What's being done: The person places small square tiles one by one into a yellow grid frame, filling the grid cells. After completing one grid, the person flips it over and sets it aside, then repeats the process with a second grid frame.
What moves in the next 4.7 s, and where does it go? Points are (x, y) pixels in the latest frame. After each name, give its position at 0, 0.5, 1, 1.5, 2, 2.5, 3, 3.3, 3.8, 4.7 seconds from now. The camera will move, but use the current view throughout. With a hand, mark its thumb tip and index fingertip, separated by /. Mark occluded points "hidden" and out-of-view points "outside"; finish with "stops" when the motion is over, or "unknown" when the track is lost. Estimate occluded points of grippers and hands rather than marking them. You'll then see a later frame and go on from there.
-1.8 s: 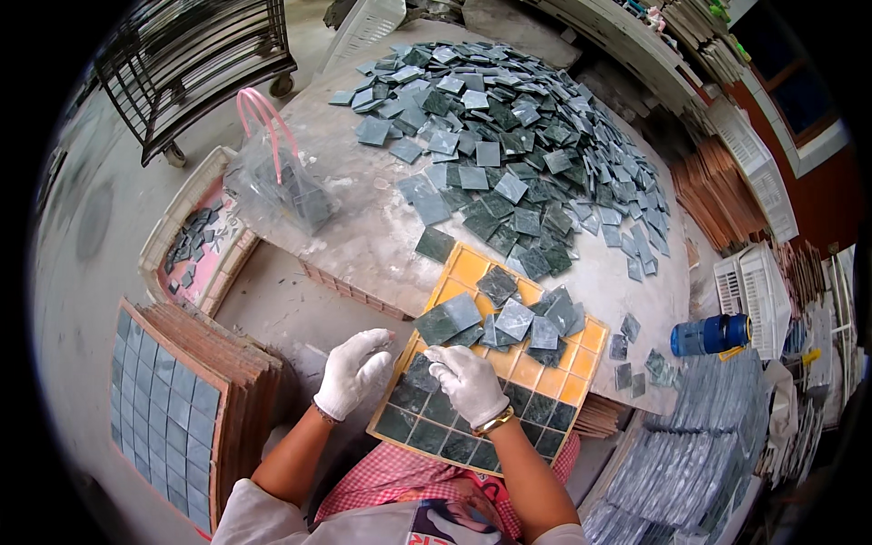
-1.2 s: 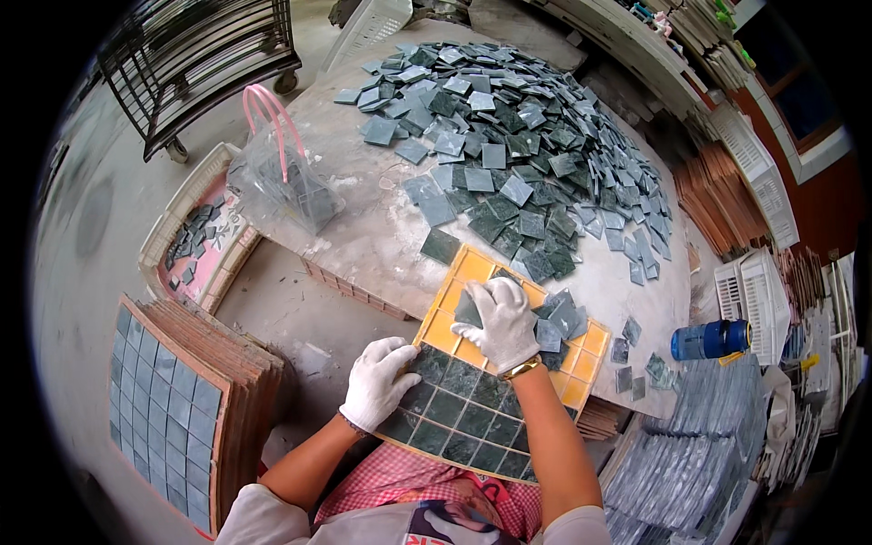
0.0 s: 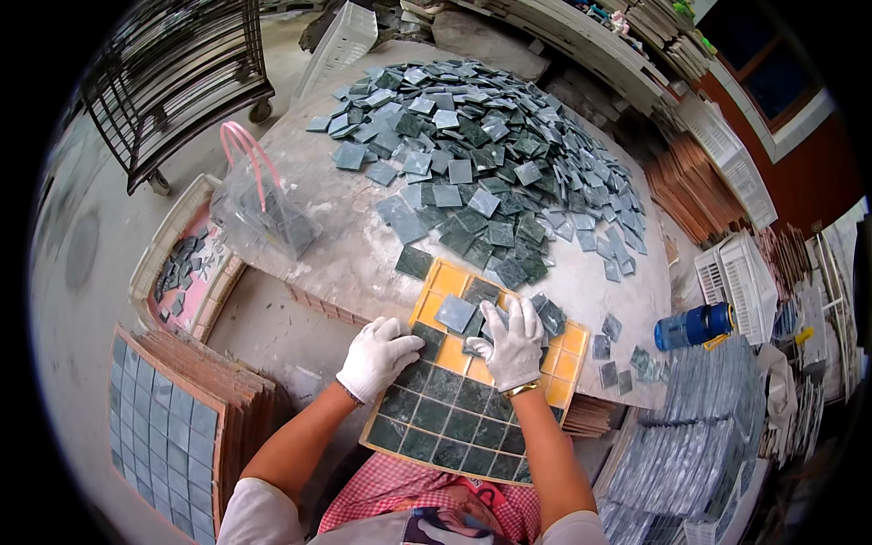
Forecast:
green stone tile: (455, 313) (456, 318) (445, 312) (431, 319) (471, 342) (455, 353) stops
green stone tile: hidden (476, 329) (458, 351) (456, 350) (512, 382) (488, 363) (479, 366) (480, 366) (482, 365) hidden
green stone tile: hidden hidden hidden hidden hidden hidden (529, 358) (531, 361) (508, 384) (508, 375)
green stone tile: hidden hidden hidden hidden hidden hidden hidden hidden (515, 356) (545, 385)
left hand: (413, 356)/(418, 345) (435, 347)/(444, 325) (439, 330)/(445, 295) (422, 337)/(431, 303) (460, 339)/(462, 338) (440, 349)/(445, 337) (471, 404)/(480, 362) (481, 389)/(488, 352) (473, 377)/(480, 354) (480, 388)/(486, 376)
right hand: (468, 340)/(488, 304) (466, 344)/(485, 311) (448, 374)/(467, 333) (452, 369)/(468, 337) (495, 378)/(513, 351) (498, 363)/(501, 352) (527, 368)/(548, 351) (510, 371)/(548, 339) (493, 396)/(515, 373) (551, 380)/(548, 368)

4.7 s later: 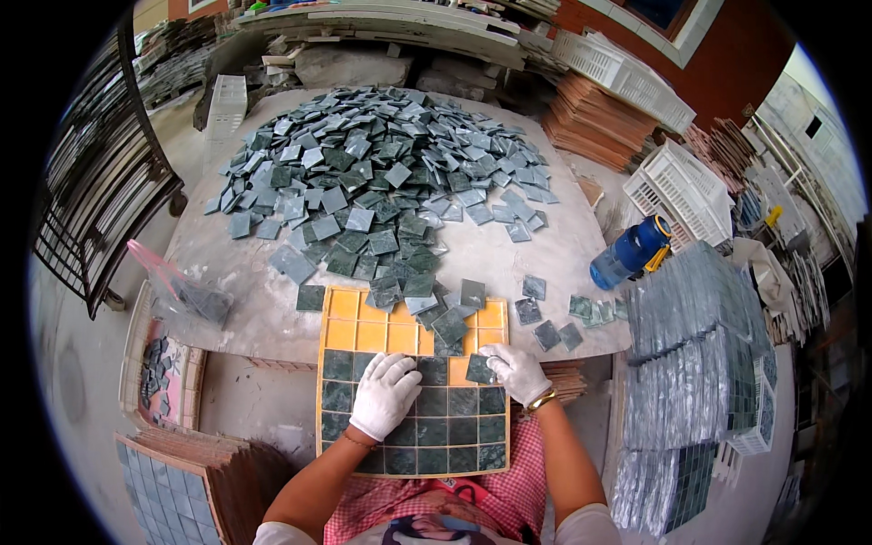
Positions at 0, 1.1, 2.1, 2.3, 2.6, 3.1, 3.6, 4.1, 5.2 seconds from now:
green stone tile: (481, 368) (463, 371) stops
green stone tile: (448, 346) (503, 344) (490, 371) stops
green stone tile: (450, 326) (450, 326) (450, 326) (462, 319) (491, 329) (491, 342) stops
green stone tile: (473, 293) (473, 293) (473, 293) (473, 293) (473, 293) (473, 293) (473, 293) (486, 302) (490, 310)
left hand: (418, 390)/(418, 377) (424, 385)/(424, 376) (417, 387)/(418, 376) (417, 385)/(417, 374) (418, 387)/(419, 376) (420, 376)/(422, 363) (421, 331)/(429, 299) (453, 332)/(450, 291) (446, 313)/(447, 277)
right hand: (488, 360)/(482, 350) (509, 359)/(505, 317) (472, 358)/(488, 329) (447, 335)/(483, 299) (494, 342)/(490, 308) (482, 353)/(477, 331) (476, 340)/(477, 311) (479, 306)/(479, 290) (488, 325)/(484, 298)

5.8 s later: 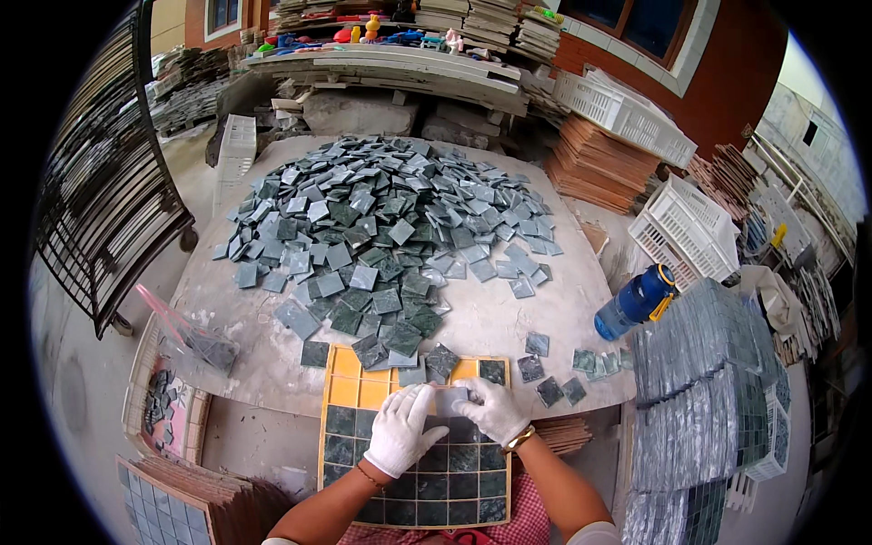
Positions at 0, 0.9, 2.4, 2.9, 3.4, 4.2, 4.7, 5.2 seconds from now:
green stone tile: (440, 361) (440, 361) (469, 369) (465, 372) hidden hidden hidden hidden
green stone tile: hidden (442, 372) (442, 372) (442, 372) (432, 370) (419, 403) (383, 407) (383, 407)
green stone tile: hidden hidden hidden hidden hidden (418, 348) (417, 377) (375, 396)
left hand: (440, 430)/(429, 387) (401, 411)/(390, 388) (401, 412)/(391, 392) (398, 410)/(389, 390) (402, 410)/(393, 390) (403, 409)/(394, 391) (379, 401)/(379, 384) (386, 401)/(385, 391)
right hand: (457, 401)/(460, 377) (466, 416)/(473, 384) (478, 386)/(478, 354) (464, 383)/(460, 353) (433, 377)/(439, 354) (435, 385)/(438, 357) (430, 364)/(425, 354) (408, 382)/(411, 360)

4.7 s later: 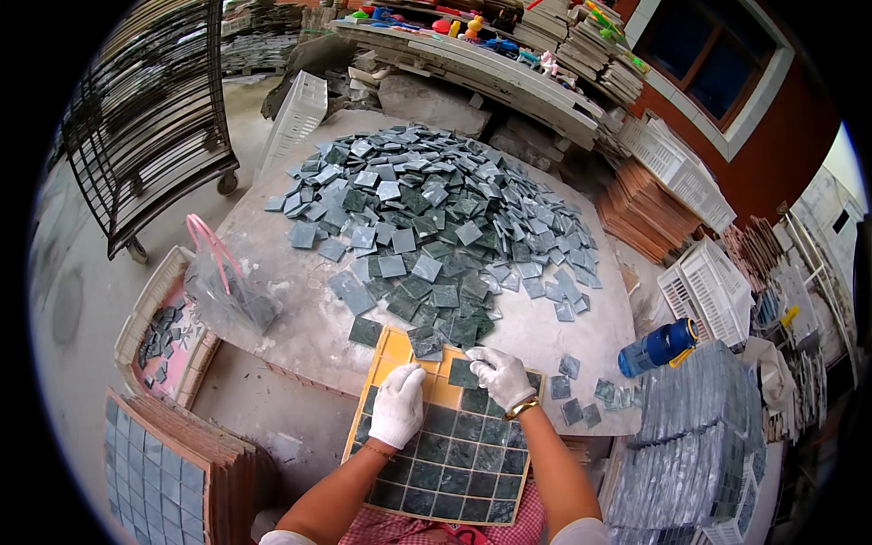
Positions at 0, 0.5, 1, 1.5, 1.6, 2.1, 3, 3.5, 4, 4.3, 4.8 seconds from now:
green stone tile: (465, 373) (424, 384) stops
green stone tile: (424, 341) (424, 341) (425, 346) (396, 369) (395, 373) (396, 376) hidden hidden hidden (396, 375) (396, 375)
green stone tile: hidden hidden hidden (436, 345) (432, 350) (431, 362) (465, 387) hidden hidden hidden hidden
left hand: (418, 389)/(423, 373) (426, 390)/(429, 381) (394, 379)/(399, 374) (380, 399)/(380, 385) (391, 402)/(388, 386) (395, 380)/(395, 357) (397, 400)/(400, 369) (384, 389)/(389, 366) stops
right hand: (475, 364)/(471, 353) (449, 376)/(455, 356) (407, 361)/(435, 330) (394, 384)/(401, 362) (409, 373)/(415, 346) (438, 360)/(440, 349) (459, 386)/(457, 374) (412, 418)/(423, 392) (411, 435)/(416, 417) (415, 426)/(414, 414) (480, 353)/(483, 341)

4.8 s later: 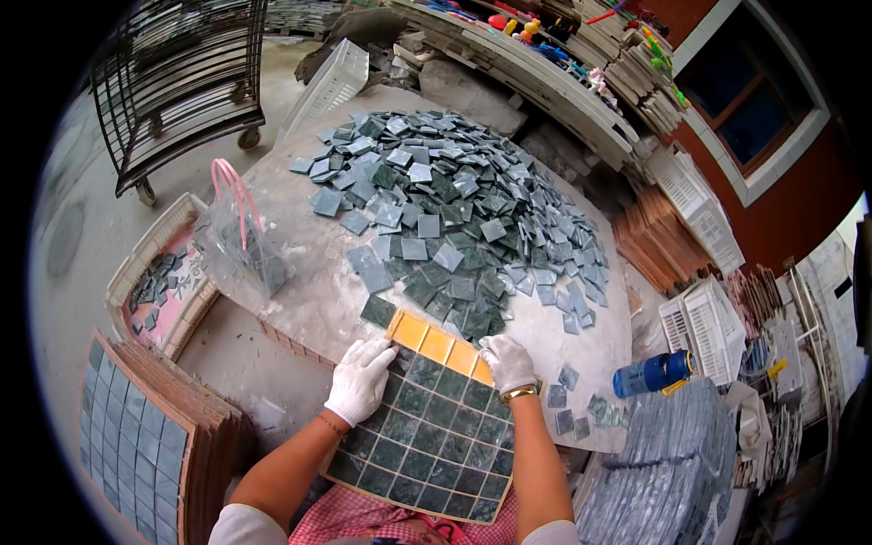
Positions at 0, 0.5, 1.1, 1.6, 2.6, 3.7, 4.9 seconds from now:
green stone tile: hidden (504, 345) (490, 361) (490, 362) (486, 369) stops
green stone tile: hidden hidden hidden hidden (483, 322) (458, 355) hidden
left hand: (383, 372)/(393, 351) (382, 372)/(392, 351) (383, 373)/(393, 352) (382, 373)/(391, 353) (386, 373)/(393, 353) (378, 371)/(387, 351) (449, 348)/(453, 324)
right hand: (482, 350)/(486, 339) (503, 349)/(507, 343) (492, 367)/(496, 347) (483, 376)/(494, 350) (476, 339)/(488, 309) (462, 361)/(464, 339) (454, 479)/(486, 458)

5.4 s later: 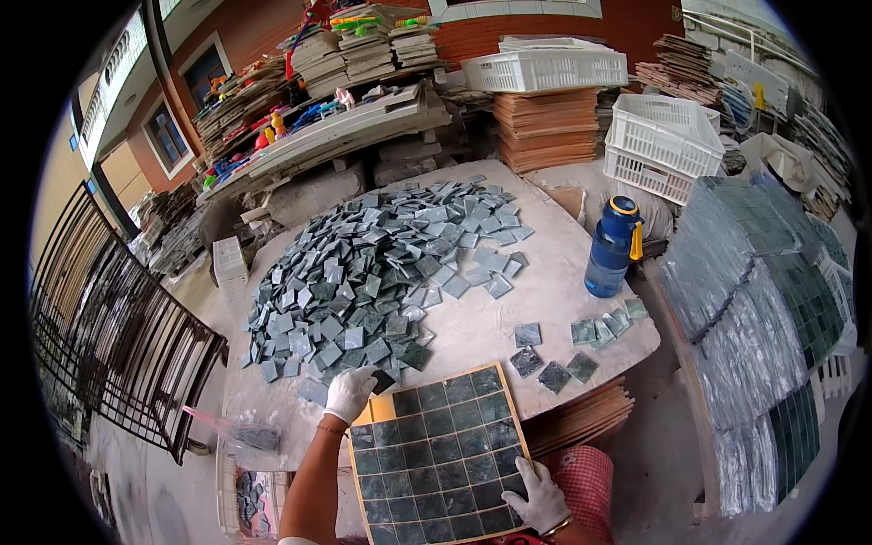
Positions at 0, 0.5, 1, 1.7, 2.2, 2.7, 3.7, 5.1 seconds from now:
green stone tile: (381, 380) (384, 405) hidden hidden (378, 409) stops
green stone tile: hidden hidden hidden (423, 358) (360, 410) stops
left hand: (376, 380)/(377, 373) (383, 404)/(385, 385) (390, 411)/(394, 390) (422, 365)/(424, 348) (376, 423)/(365, 389) (406, 431)/(384, 399) (538, 408)/(514, 374) (453, 425)/(430, 396)
right hand: (502, 496)/(523, 459) (507, 493)/(526, 455) (506, 492)/(525, 454) (517, 490)/(533, 453) (520, 487)/(536, 451) (524, 486)/(539, 450) (544, 465)/(538, 458) (568, 462)/(550, 453)

